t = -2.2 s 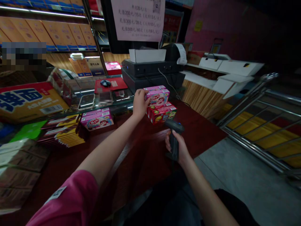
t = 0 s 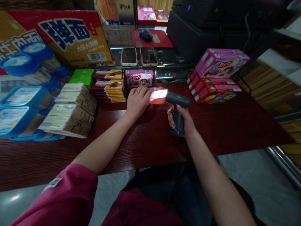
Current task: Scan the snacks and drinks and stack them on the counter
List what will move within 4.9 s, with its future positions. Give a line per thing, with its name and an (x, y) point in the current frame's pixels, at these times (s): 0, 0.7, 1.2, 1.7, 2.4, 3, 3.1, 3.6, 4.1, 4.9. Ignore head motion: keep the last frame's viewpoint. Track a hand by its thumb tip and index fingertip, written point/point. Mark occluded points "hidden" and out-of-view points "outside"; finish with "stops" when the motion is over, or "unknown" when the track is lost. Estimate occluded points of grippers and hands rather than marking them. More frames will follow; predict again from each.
gray barcode scanner: (178, 110) (221, 123) (232, 125) (231, 124) (207, 120) (182, 112) (182, 111) (188, 110) (188, 111) (239, 124)
pink snack box: (154, 95) (186, 79) (228, 75) (226, 69) (232, 66) stops
pink snack box: (140, 78) (140, 78) (140, 78) (140, 78) (140, 78) (140, 77) (140, 77) (145, 85) (154, 93) (246, 78)
left hand: (152, 97)/(156, 90) (185, 86)/(190, 71) (239, 74)/(247, 63) (228, 76)/(243, 61) (143, 91)/(142, 74) (140, 89)/(142, 75) (141, 89)/(144, 76) (146, 89)/(148, 81) (154, 95)/(159, 89) (243, 84)/(252, 71)
right hand: (177, 105)/(171, 111) (222, 117)/(209, 120) (237, 118)/(220, 120) (236, 118)/(220, 120) (207, 115)/(198, 118) (184, 103)/(177, 113) (185, 104)/(177, 113) (190, 106)/(181, 111) (187, 104)/(181, 112) (246, 116)/(229, 120)

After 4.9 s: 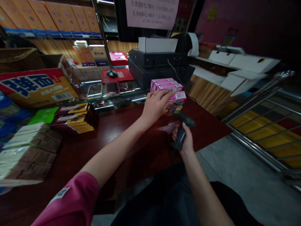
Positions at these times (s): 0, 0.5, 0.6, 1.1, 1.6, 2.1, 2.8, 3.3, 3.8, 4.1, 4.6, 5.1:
gray barcode scanner: (182, 129) (186, 130) (186, 130) (163, 134) (130, 133) (124, 140) (124, 141) (150, 131) (152, 129) (152, 130) (134, 138) (128, 143)
yellow and brown snack bar: hidden hidden hidden hidden (68, 127) (99, 133) (103, 133) (134, 122) (145, 106) (144, 106) (137, 109) (137, 109)
yellow and brown snack bar: hidden hidden hidden hidden hidden hidden hidden hidden hidden hidden (77, 120) (95, 126)
left hand: (170, 101)/(173, 93) (174, 97)/(178, 88) (174, 97)/(178, 88) (106, 118)/(104, 106) (69, 131)/(75, 121) (100, 135)/(102, 127) (105, 140)/(106, 127) (128, 126)/(135, 120) (142, 109)/(146, 106) (141, 110)/(144, 105) (84, 131)/(79, 117) (86, 133)/(90, 125)
right hand: (182, 123)/(178, 127) (187, 123)/(181, 127) (186, 123)/(181, 127) (161, 128)/(158, 133) (127, 125)/(126, 133) (122, 137)/(123, 142) (120, 140)/(121, 144) (148, 127)/(146, 131) (150, 125)/(147, 130) (150, 126)/(147, 130) (131, 135)/(130, 140) (125, 141)/(125, 145)

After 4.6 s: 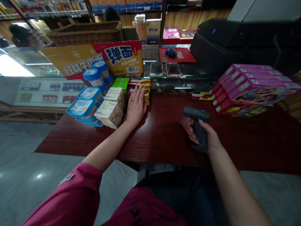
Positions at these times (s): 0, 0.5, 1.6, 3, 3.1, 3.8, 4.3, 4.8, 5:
gray barcode scanner: (198, 125) (191, 127) (191, 128) (215, 128) (212, 128) (191, 122) (183, 131) (185, 130) (190, 129)
yellow and brown snack bar: (142, 92) (157, 101) (167, 113) (201, 94) stops
yellow and brown snack bar: hidden hidden hidden hidden hidden (148, 97) (162, 117) stops
left hand: (146, 103)/(146, 90) (152, 105)/(155, 99) (166, 112)/(167, 105) (178, 109)/(191, 102) (165, 110)/(178, 101) (143, 102)/(145, 98) (160, 111)/(164, 111) (160, 113)/(164, 111) (162, 113)/(164, 108)
right hand: (198, 121)/(191, 125) (191, 124)/(184, 127) (189, 124)/(183, 129) (214, 122)/(204, 125) (212, 122)/(203, 125) (191, 118)/(185, 121) (182, 129)/(176, 133) (182, 127)/(178, 132) (188, 124)/(183, 128)

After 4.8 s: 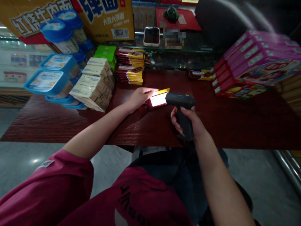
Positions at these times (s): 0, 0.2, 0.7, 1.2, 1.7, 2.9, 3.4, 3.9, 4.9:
gray barcode scanner: (183, 112) (189, 110) (220, 107) (216, 107) (213, 108) (187, 112) (204, 107) (222, 107) (195, 108)
yellow and brown snack bar: (158, 99) (159, 97) (209, 69) (205, 72) (204, 71) (204, 71) (204, 71) hidden hidden
yellow and brown snack bar: hidden hidden hidden hidden hidden (161, 97) (172, 83) (207, 70) (204, 69)
left hand: (155, 93)/(160, 91) (157, 93)/(160, 88) (197, 75)/(206, 71) (192, 80)/(207, 72) (148, 85)/(157, 68) (156, 87)/(161, 87) (167, 85)/(171, 74) (199, 77)/(208, 76) (132, 83)/(133, 72)
right hand: (180, 108)/(174, 114) (188, 104)/(180, 110) (224, 99)/(211, 103) (220, 98)/(207, 103) (212, 102)/(203, 106) (184, 107)/(177, 113) (207, 101)/(195, 105) (226, 100)/(211, 104) (196, 102)/(187, 107)

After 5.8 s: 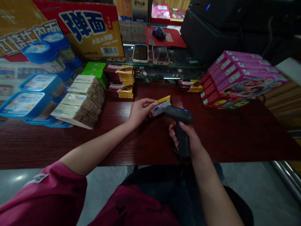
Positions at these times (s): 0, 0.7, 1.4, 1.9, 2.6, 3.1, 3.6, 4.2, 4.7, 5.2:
gray barcode scanner: (181, 126) (193, 123) (200, 124) (195, 127) (186, 131) (179, 133) (181, 131) (197, 127) (199, 126) (185, 129)
yellow and brown snack bar: (159, 107) (181, 87) (195, 82) (191, 83) (191, 83) (191, 83) (191, 83) hidden hidden hidden
yellow and brown snack bar: hidden hidden hidden hidden (150, 100) (152, 110) (154, 108) (197, 80) (196, 80) (191, 81)
left hand: (157, 104)/(156, 103) (171, 90)/(171, 87) (186, 92)/(196, 82) (142, 98)/(150, 86) (143, 102)/(145, 97) (149, 104)/(151, 102) (150, 103)/(152, 101) (192, 83)/(195, 80) (191, 88)/(197, 82) (126, 97)/(129, 86)
right hand: (178, 122)/(171, 127) (194, 116)/(184, 120) (204, 116)/(192, 120) (196, 120)/(187, 122) (186, 127)/(177, 128) (178, 130)/(170, 132) (181, 125)/(173, 129) (201, 120)/(189, 122) (205, 119)/(191, 121) (188, 123)/(177, 126)

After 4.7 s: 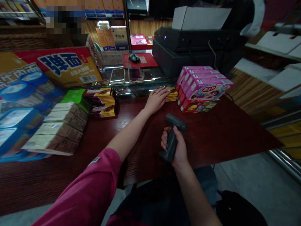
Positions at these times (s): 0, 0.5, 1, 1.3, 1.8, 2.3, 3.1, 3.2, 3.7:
gray barcode scanner: (173, 133) (157, 139) (147, 143) (141, 141) (142, 141) (158, 125) (175, 109) (174, 108) (163, 118)
yellow and brown snack bar: hidden (96, 115) (112, 124) (117, 130) (120, 129) (126, 115) (168, 90) (168, 89) (159, 94)
left hand: (166, 98)/(171, 92) (107, 116)/(109, 106) (116, 120)/(119, 115) (121, 119)/(123, 118) (121, 117)/(124, 119) (127, 112)/(129, 108) (165, 96)/(169, 91) (164, 96)/(169, 90) (115, 114)/(114, 103)
right hand: (174, 126)/(166, 129) (157, 133)/(151, 137) (144, 140)/(143, 142) (137, 137)/(137, 140) (136, 137)/(138, 140) (157, 116)/(154, 123) (173, 105)/(172, 107) (172, 106)/(171, 107) (160, 114)/(158, 116)

